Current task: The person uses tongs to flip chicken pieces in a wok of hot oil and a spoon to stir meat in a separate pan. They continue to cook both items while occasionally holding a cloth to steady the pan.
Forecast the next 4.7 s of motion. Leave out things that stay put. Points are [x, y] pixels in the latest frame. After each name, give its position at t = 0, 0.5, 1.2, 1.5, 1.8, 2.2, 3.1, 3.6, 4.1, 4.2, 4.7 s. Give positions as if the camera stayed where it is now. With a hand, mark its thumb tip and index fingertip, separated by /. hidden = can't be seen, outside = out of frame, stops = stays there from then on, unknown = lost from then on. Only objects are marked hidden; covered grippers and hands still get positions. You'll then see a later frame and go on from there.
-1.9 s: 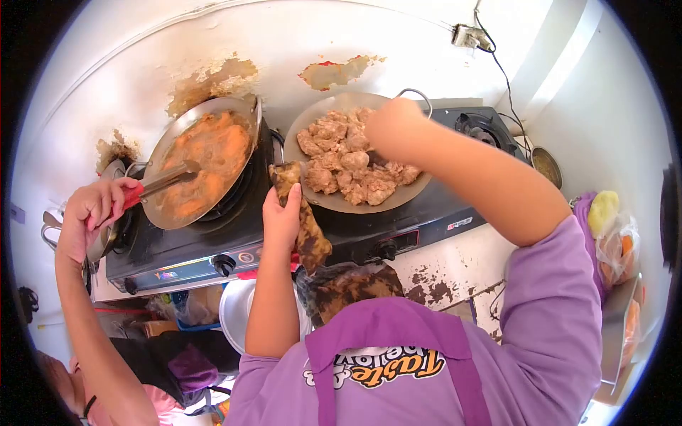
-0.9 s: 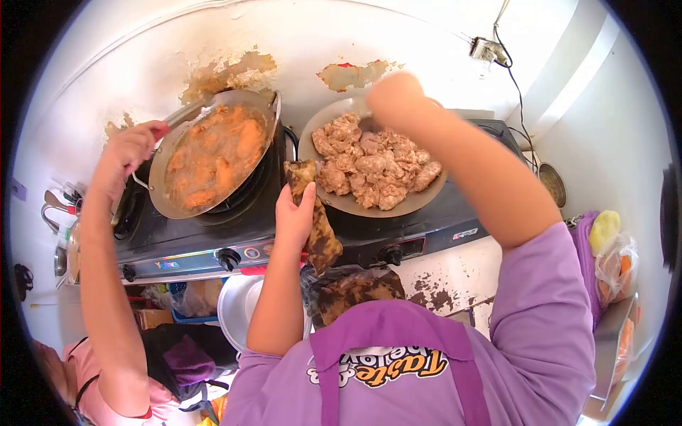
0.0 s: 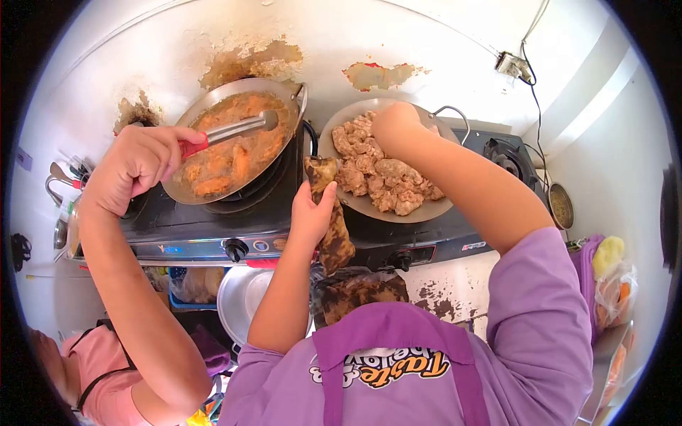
metal spoon: [379, 126] [375, 129] [370, 137] hidden hidden hidden [358, 130] [386, 132] [412, 135] stops
brown mottled cloth: [331, 217] [332, 216] [332, 217] [331, 217] [331, 217] [332, 217] [330, 216] [334, 218] [310, 272] [316, 277] [356, 289]
left hand: [333, 182]/[330, 178] [333, 183]/[329, 178] [334, 184]/[330, 178] [334, 183]/[330, 177] [334, 184]/[331, 176] [335, 183]/[332, 175] [334, 183]/[330, 177] [334, 193]/[323, 196] [314, 285]/[306, 273] [324, 296]/[310, 274] [358, 320]/[358, 301]
right hand: [392, 126]/[393, 122] [393, 118]/[393, 116] [391, 125]/[392, 124] [387, 121]/[388, 121] [385, 129]/[384, 125] [387, 123]/[389, 122] [380, 119]/[379, 118] [395, 142]/[395, 129] [387, 322]/[388, 316] [382, 328]/[374, 316] [380, 327]/[375, 314]

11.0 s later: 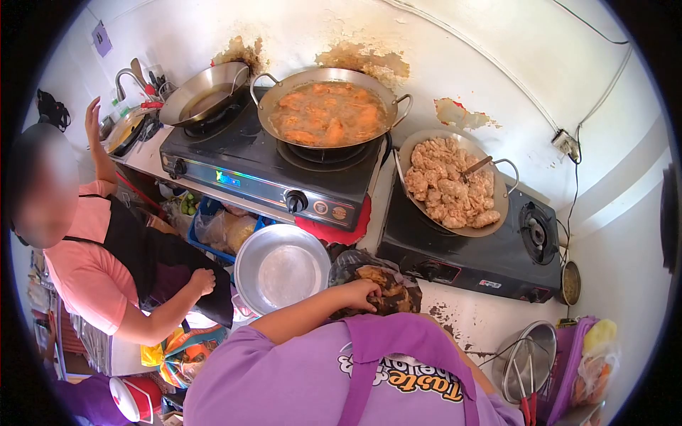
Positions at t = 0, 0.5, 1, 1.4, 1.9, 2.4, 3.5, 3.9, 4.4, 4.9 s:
metal spoon: [475, 167] [475, 167] [475, 167] [484, 164] [495, 160] [493, 163] [478, 164] [471, 165] [482, 163] [472, 168]
brown mottled cloth: [386, 286] [386, 286] [388, 289] [369, 255] [386, 210] [401, 190] [399, 180] [399, 178] [404, 178] [405, 174]
left hand: [373, 312]/[378, 295] [373, 312]/[378, 296] [374, 304]/[376, 295] [365, 243]/[370, 236] [379, 180]/[385, 180] [408, 173]/[391, 164] [411, 182]/[397, 166] [412, 185]/[400, 167] [411, 190]/[403, 172] [411, 191]/[405, 173]

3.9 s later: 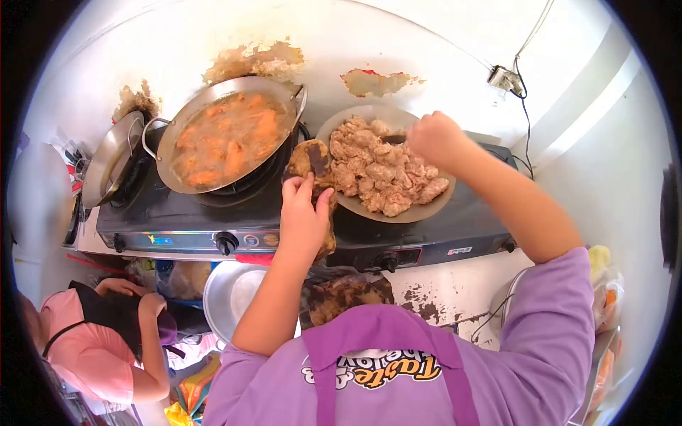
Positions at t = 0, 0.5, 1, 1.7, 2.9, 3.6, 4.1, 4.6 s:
metal spoon: [397, 138] [409, 134] [398, 145] [404, 138] [409, 156] hidden hidden [396, 115]
brown mottled cloth: [315, 185] [320, 184] [320, 180] [323, 181] [324, 181] [322, 180] [326, 203] [348, 287]
left hand: [329, 192]/[311, 175] [330, 198]/[315, 180] [330, 200]/[317, 181] [328, 201]/[318, 183] [328, 200]/[318, 182] [329, 201]/[317, 184] [333, 229]/[325, 212] [349, 310]/[351, 298]
right hand: [423, 152]/[425, 150] [440, 135]/[439, 137] [435, 142]/[434, 143] [430, 119]/[430, 119] [422, 132]/[422, 132] [413, 132]/[412, 130] [408, 123]/[406, 124] [413, 102]/[412, 103]

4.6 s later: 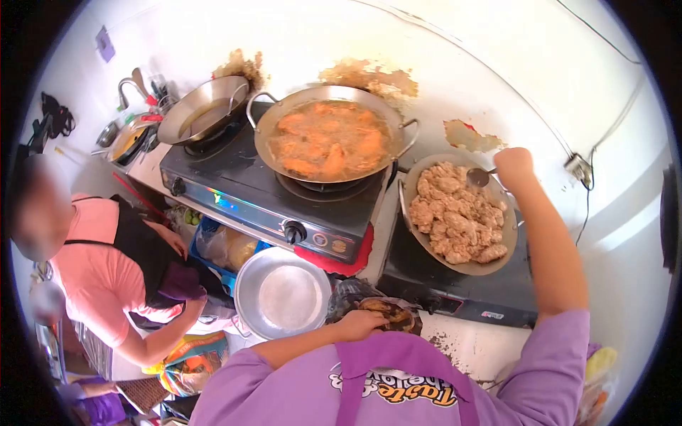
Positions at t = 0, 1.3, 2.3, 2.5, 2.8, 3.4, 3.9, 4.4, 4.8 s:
metal spoon: [484, 175] [497, 208] [484, 205] [480, 204] [481, 198] [469, 218] stops
right hand: [503, 169]/[501, 170] [521, 203]/[521, 202] [495, 216]/[495, 217] [507, 209]/[506, 211] [504, 201]/[504, 202] [494, 205]/[495, 206] [493, 206]/[502, 203] [497, 201]/[500, 203] [492, 207]/[494, 208]

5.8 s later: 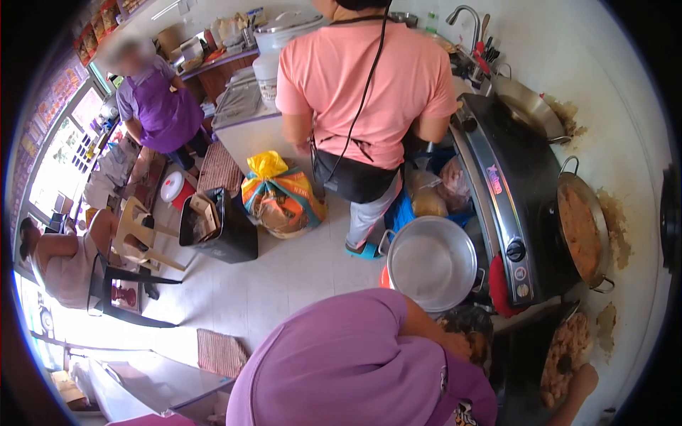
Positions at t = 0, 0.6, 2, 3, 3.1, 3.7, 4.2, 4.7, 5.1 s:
metal spoon: [566, 365] [565, 365] [575, 372] [583, 379] [570, 379] [584, 371] [572, 379] [573, 395] hidden
right hand: [578, 373]/[582, 374] [581, 372]/[580, 373] [588, 367]/[588, 369] [590, 386]/[589, 386] [582, 384]/[581, 385] [593, 381]/[593, 381] [586, 383]/[585, 382] [581, 402]/[582, 404] [575, 389]/[574, 390]

